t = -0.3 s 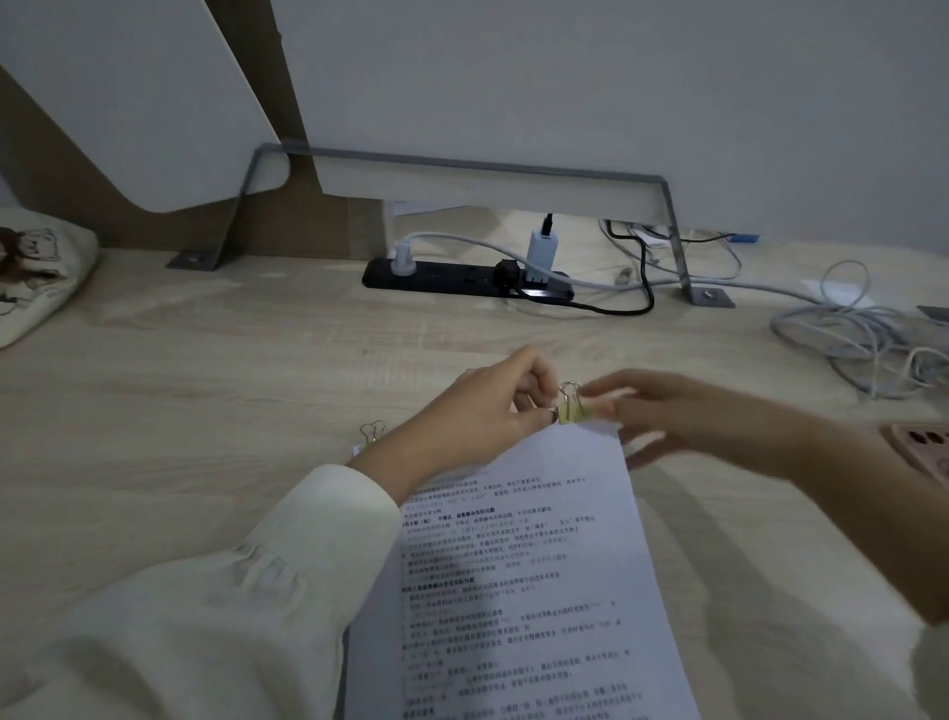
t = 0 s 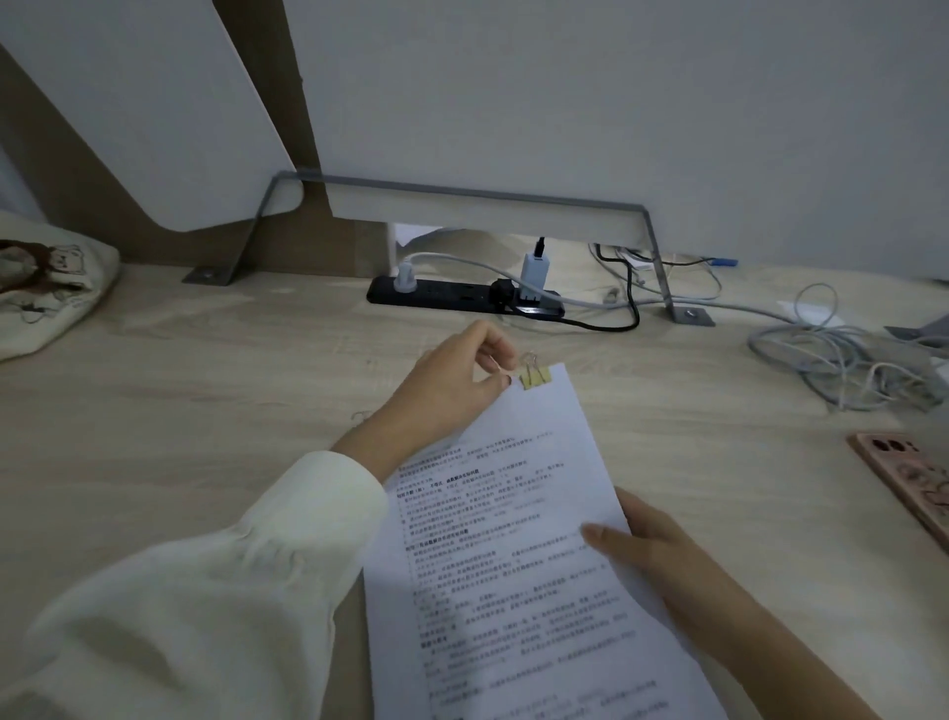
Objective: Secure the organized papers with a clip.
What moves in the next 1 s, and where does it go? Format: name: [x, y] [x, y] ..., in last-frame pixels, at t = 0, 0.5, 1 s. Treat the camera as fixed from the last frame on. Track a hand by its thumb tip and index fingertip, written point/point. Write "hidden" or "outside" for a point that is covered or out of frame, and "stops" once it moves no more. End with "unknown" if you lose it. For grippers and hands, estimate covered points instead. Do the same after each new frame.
stack of printed papers with binder clips: [519, 572] [357, 468] [217, 410]
left hand: [507, 374]/[514, 356] [295, 495]/[295, 441] [143, 437]/[138, 395]
right hand: [581, 530]/[552, 494] [418, 443]/[410, 416] [290, 384]/[318, 362]

